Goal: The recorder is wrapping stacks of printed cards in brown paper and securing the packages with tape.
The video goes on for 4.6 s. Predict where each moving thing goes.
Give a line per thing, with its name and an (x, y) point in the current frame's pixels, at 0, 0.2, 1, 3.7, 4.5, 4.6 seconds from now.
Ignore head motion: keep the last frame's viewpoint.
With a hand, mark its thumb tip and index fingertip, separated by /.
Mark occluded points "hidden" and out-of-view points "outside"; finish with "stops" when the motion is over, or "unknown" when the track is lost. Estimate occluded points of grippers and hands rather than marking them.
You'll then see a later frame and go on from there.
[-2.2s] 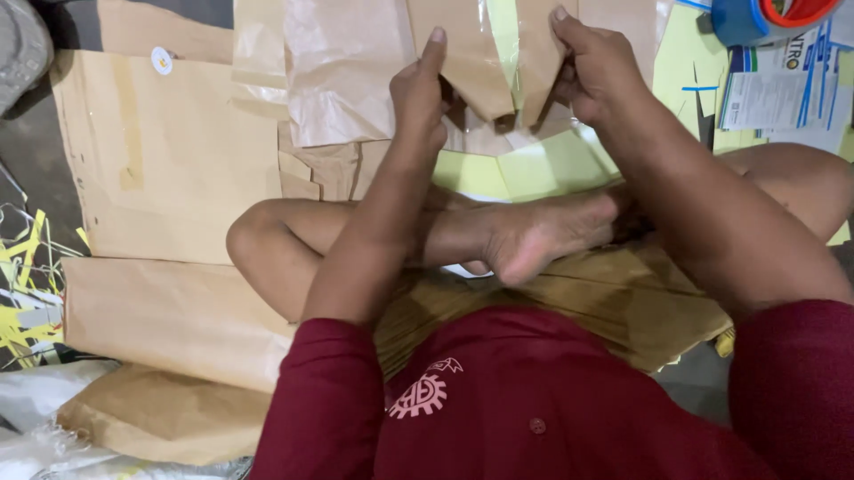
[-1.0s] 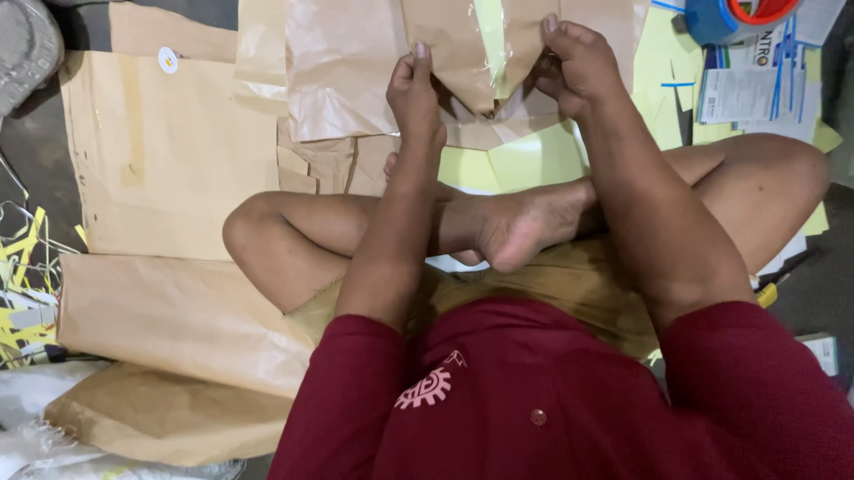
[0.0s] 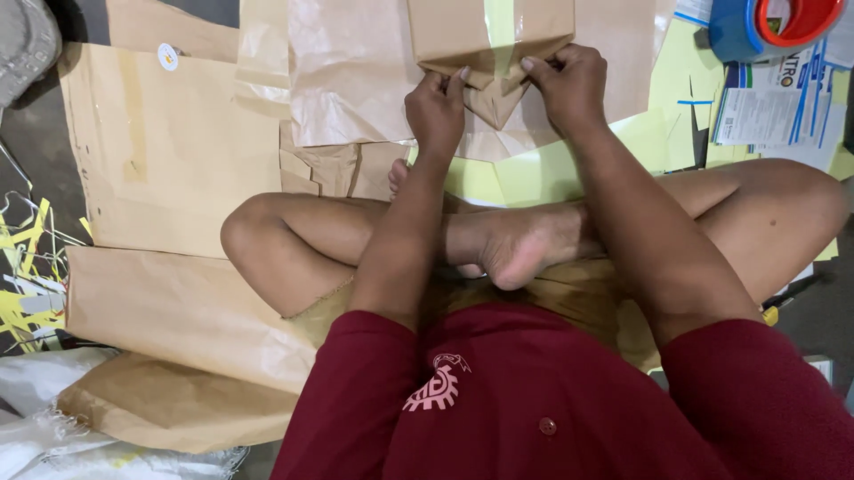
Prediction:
brown paper-wrapped package: (491, 40) (487, 44) (509, 49) (507, 59) outside (495, 4)
red and blue tape dispenser: (771, 25) (771, 25) (771, 25) (771, 25) (794, 36) (786, 41)
left hand: (465, 68)/(453, 86) (460, 72)/(452, 83) (493, 72)/(483, 34) (475, 106)/(479, 19) (488, 79)/(467, 10) (494, 90)/(474, 12)
right hand: (523, 63)/(528, 61) (519, 67)/(525, 66) (519, 68)/(531, 67) (487, 99)/(487, 100) (668, 34)/(686, 28) (682, 32)/(720, 6)

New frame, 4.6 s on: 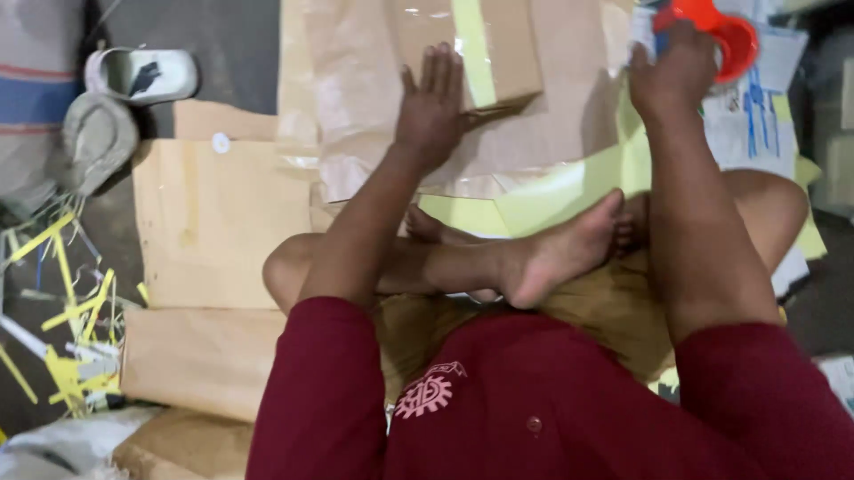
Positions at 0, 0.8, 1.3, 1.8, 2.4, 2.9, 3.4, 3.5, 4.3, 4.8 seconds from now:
brown paper-wrapped package: (470, 47) (486, 80) (481, 86) (475, 82) (465, 76) (441, 67) (475, 77) (477, 90) stops
red and blue tape dispenser: (711, 37) (624, 110) (475, 169) (453, 155) (428, 152) (437, 136) (555, 148) (541, 182) (505, 199) (482, 145)
left hand: (479, 118)/(453, 55) (474, 115)/(455, 58) (475, 118)/(456, 63) (454, 128)/(450, 65) (463, 124)/(448, 60) (458, 107)/(438, 56) (460, 66)/(447, 62) (466, 78)/(453, 95) (438, 168)/(443, 164) (426, 118)/(416, 102)
right hand: (643, 54)/(672, 29) (646, 118)/(666, 73) (499, 186)/(503, 158) (481, 155)/(471, 154) (478, 141)/(460, 142) (492, 110)/(470, 107) (596, 158)/(580, 104) (576, 182)/(581, 127) (529, 227)/(489, 162) (495, 173)/(463, 131)

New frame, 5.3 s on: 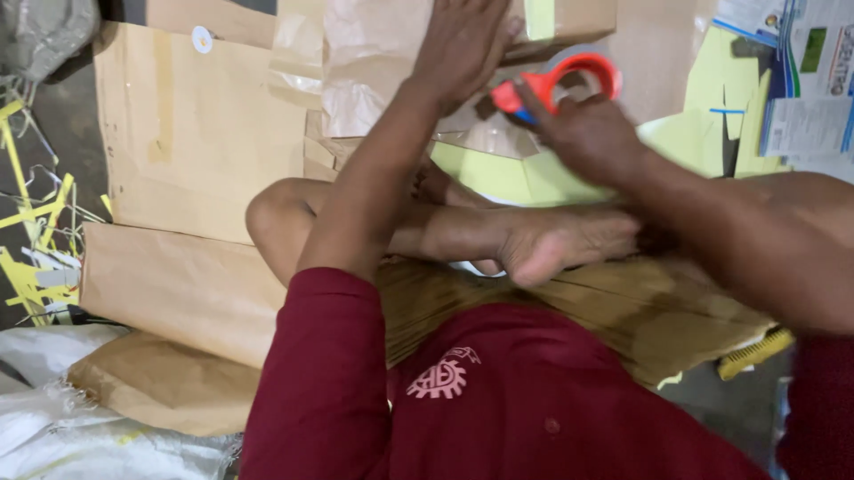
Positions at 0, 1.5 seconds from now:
brown paper-wrapped package: (550, 21) outside
left hand: (517, 22)/(510, 0) outside
right hand: (547, 141)/(526, 82) (716, 3)/outside

